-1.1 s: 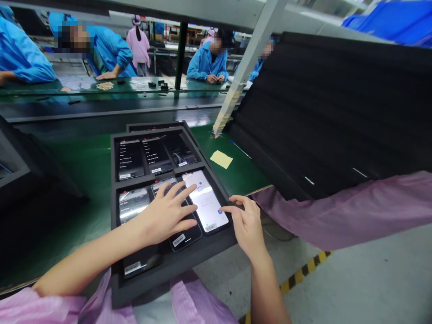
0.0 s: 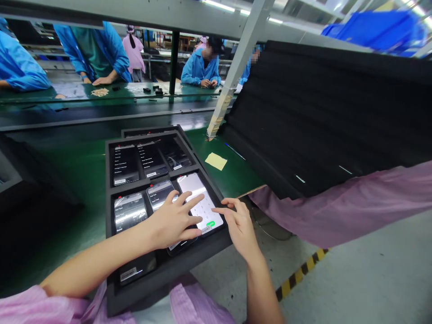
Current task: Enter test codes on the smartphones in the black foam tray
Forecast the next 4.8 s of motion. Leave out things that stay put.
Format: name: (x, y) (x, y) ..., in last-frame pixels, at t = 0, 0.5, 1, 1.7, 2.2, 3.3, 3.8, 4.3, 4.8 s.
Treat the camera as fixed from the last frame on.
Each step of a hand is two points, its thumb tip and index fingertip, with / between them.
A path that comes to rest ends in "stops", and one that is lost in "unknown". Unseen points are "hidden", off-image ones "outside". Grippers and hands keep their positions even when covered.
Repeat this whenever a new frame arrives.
left hand: (201, 233)/(200, 223) (202, 235)/(201, 222) (201, 231)/(201, 218) (200, 229)/(199, 218) (202, 234)/(202, 218) (196, 232)/(199, 216) (110, 181)/(117, 174) unknown
right hand: (225, 211)/(211, 211) (227, 212)/(215, 216) (227, 211)/(214, 213) (218, 214)/(203, 212) (229, 213)/(213, 217) (235, 208)/(220, 206) (223, 207)/(218, 197) (186, 212)/(177, 209) (174, 233)/(164, 227)

